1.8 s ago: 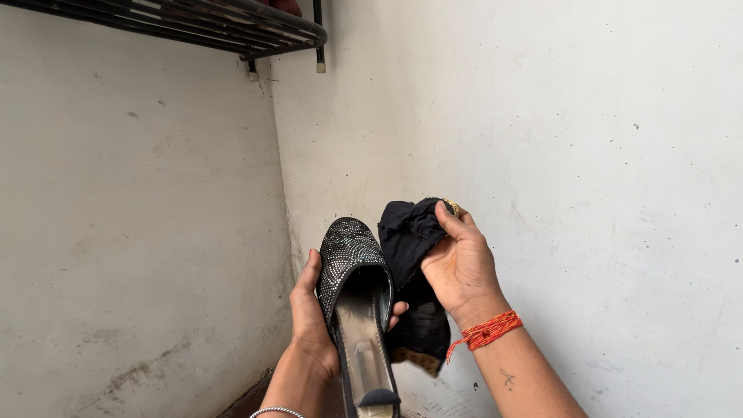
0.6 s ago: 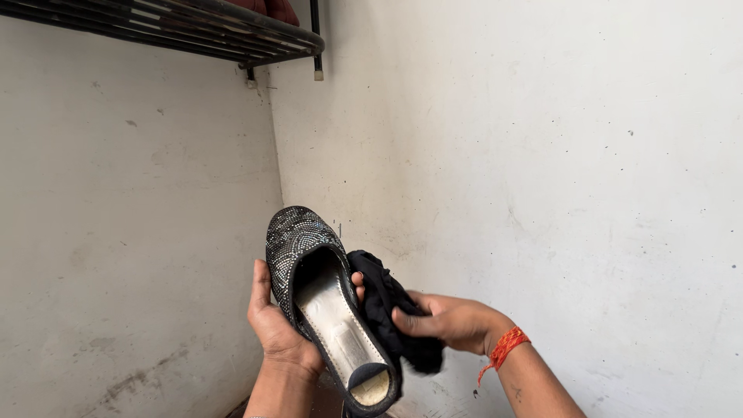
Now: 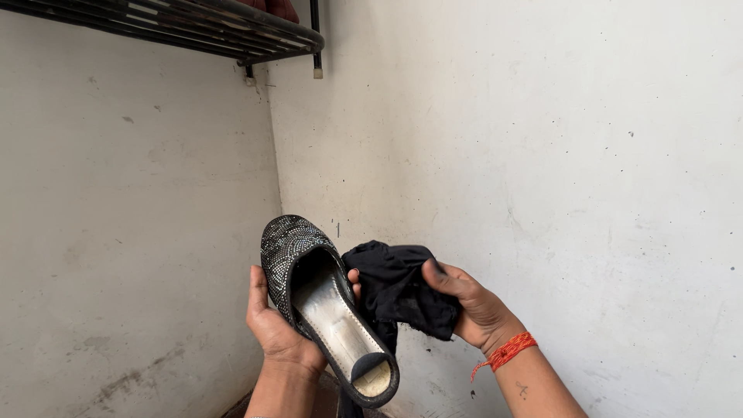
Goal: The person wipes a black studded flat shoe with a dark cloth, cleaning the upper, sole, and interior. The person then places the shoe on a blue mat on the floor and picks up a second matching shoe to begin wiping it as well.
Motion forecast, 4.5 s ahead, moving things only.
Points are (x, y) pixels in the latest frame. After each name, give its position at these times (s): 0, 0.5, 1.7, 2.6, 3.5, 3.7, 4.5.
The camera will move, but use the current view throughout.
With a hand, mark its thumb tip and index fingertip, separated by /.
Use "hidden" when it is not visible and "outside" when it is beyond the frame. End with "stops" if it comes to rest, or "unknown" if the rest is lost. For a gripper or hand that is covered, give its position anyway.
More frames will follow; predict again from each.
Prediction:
black studded flat shoe: (325, 308) (335, 300) (371, 279) (371, 272) (349, 281) (349, 284) (341, 299)
dark cloth: (398, 288) (384, 289) (417, 261) (399, 271) (386, 321) (385, 315) (411, 306)
left hand: (253, 263)/(318, 253) (262, 260)/(329, 249) (323, 226)/(361, 226) (348, 234)/(389, 251) (319, 246)/(363, 270) (312, 247)/(369, 269) (280, 238)/(327, 243)
right hand: (429, 259)/(399, 271) (393, 288)/(367, 304) (430, 244)/(432, 224) (390, 282)/(387, 268) (366, 309)/(354, 306) (371, 314)/(364, 314) (415, 277)/(402, 274)

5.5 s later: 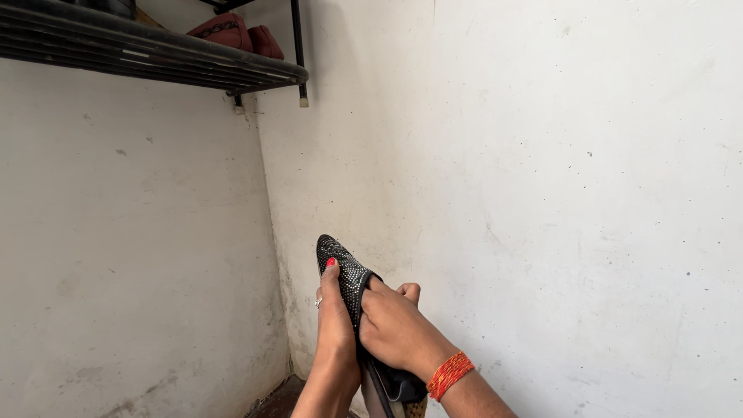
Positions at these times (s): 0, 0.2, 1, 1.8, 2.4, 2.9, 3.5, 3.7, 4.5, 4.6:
black studded flat shoe: (354, 296) (353, 293) (327, 303) (351, 308) (380, 294) (404, 291) (401, 294) (399, 293) (387, 293) (385, 289)
dark cloth: (401, 381) (400, 382) (437, 353) (413, 353) (425, 346) (439, 303) (437, 333) (435, 332) (427, 338) (424, 340)
left hand: (330, 268)/(359, 284) (326, 261)/(357, 279) (269, 254)/(329, 262) (295, 265)/(340, 258) (373, 288)/(305, 280) (365, 335)/(334, 274) (347, 321)/(313, 279) (359, 310)/(321, 270) (374, 306)/(342, 269) (382, 302)/(349, 267)
right hand: (373, 319)/(369, 331) (372, 315)/(364, 323) (423, 306)/(400, 304) (373, 303)/(378, 292) (408, 283)/(410, 274) (428, 278)/(447, 267) (428, 281)/(428, 283) (427, 280)/(428, 288) (416, 282)/(415, 287) (414, 281)/(413, 287)

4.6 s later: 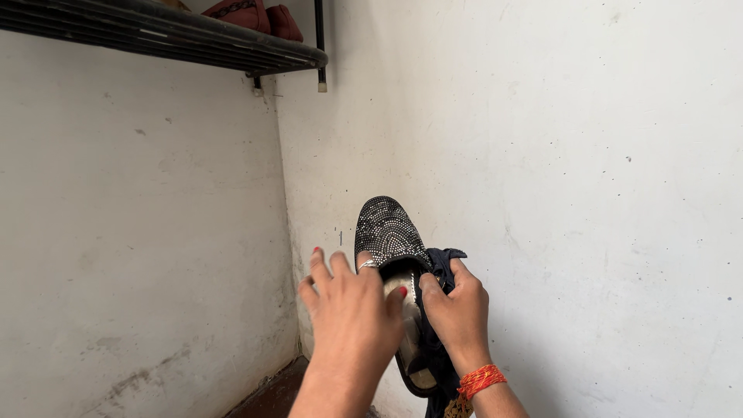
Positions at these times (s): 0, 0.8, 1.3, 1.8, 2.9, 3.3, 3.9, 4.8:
black studded flat shoe: (396, 284) (403, 268) (370, 265) (381, 269) (378, 274) (390, 268) (361, 260) (355, 278)
dark cloth: (434, 339) (439, 336) (425, 346) (422, 323) (415, 328) (426, 330) (393, 329) (428, 325)
left hand: (393, 299)/(361, 260) (407, 265)/(409, 263) (359, 254)/(368, 262) (357, 253)/(378, 254) (347, 259)/(394, 271) (362, 251)/(387, 296) (304, 259)/(376, 267) (422, 293)/(429, 289)
right hand: (427, 278)/(426, 283) (432, 275)/(434, 278) (396, 300)/(401, 292) (413, 252)/(416, 237) (418, 261)/(411, 250) (416, 260)/(409, 251) (386, 301)/(368, 285) (435, 254)/(429, 219)

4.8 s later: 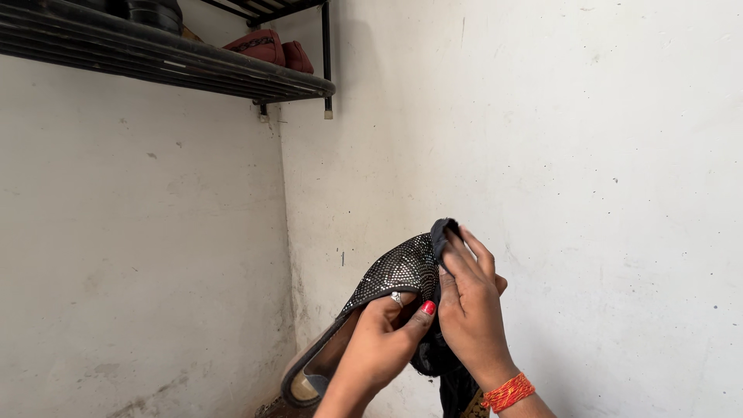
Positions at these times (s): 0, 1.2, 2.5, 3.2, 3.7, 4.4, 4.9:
black studded flat shoe: (366, 296) (321, 330) (383, 284) (316, 252) (303, 272) (340, 325) (318, 317)
dark cloth: (438, 343) (385, 313) (446, 332) (359, 360) (404, 362) (378, 390) (352, 359)
left hand: (432, 311)/(438, 307) (400, 336)/(405, 334) (432, 293)/(437, 308) (289, 259)/(291, 263) (276, 271)/(284, 255) (346, 287)/(375, 297) (308, 289)/(327, 288)
right hand: (443, 273)/(437, 239) (390, 318)/(342, 314) (469, 262)/(468, 238) (376, 337)/(351, 296) (402, 310)/(396, 293) (348, 317)/(331, 273) (327, 358)/(337, 293)

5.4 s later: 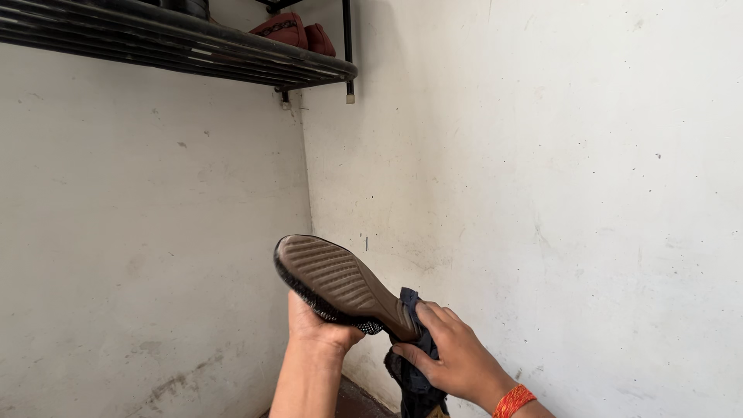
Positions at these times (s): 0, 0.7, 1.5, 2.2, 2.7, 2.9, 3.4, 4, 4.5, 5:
black studded flat shoe: (348, 290) (373, 271) (354, 288) (315, 288) (321, 313) (323, 320) (344, 320) (394, 314) (382, 339) (366, 362)
dark cloth: (414, 360) (441, 372) (426, 341) (390, 385) (418, 379) (448, 383) outside outside outside outside
left hand: (308, 263)/(338, 260) (356, 279)/(371, 285) (340, 269)/(368, 282) (278, 285)/(328, 277) (290, 312)/(330, 299) (302, 305)/(329, 306) (350, 307)/(357, 306) (410, 340)/(402, 353) (394, 374)/(392, 380) (377, 399)/(372, 391)
right hand: (392, 348)/(405, 309) (420, 322)/(398, 343) (409, 292)/(407, 276) (394, 363)/(342, 351) (428, 349)/(380, 358) (434, 346)/(423, 348) (386, 349)/(378, 376) (411, 357)/(404, 370) (398, 388)/(393, 393) (384, 410)/(383, 412)

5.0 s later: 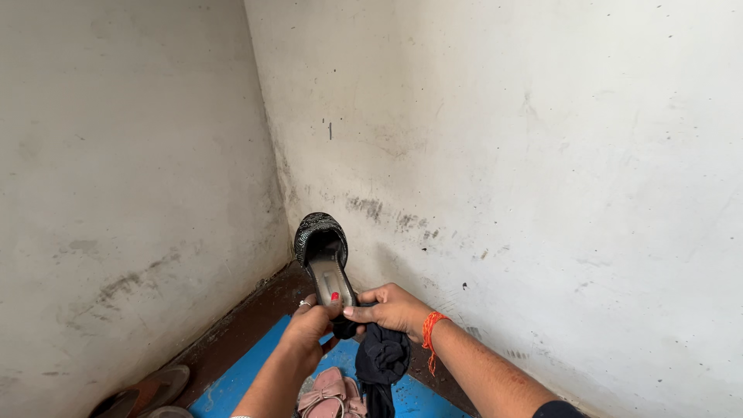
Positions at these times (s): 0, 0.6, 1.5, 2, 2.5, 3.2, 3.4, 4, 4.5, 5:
black studded flat shoe: (326, 267) (335, 294) (308, 330) (291, 341) (252, 370) (234, 395) (233, 397) (239, 402) stops
dark cloth: (382, 360) (407, 372) (391, 396) (354, 398) (334, 392) (350, 401) (349, 403) (352, 398) (360, 401) (363, 404)
left hand: (339, 304)/(336, 297) (338, 322)/(338, 318) (306, 347)/(309, 349) (285, 354)/(289, 358) (244, 382)/(246, 382) outside outside (274, 406)/(270, 413) (288, 415)/outside outside
right hand: (346, 313)/(346, 315) (377, 345)/(375, 321) (388, 352)/(370, 345) (356, 352)/(339, 340) (339, 358)/(323, 338) (351, 371)/(333, 365) (353, 378)/(335, 370) (364, 376)/(349, 368) (373, 378)/(357, 367) (377, 386)/(362, 376)

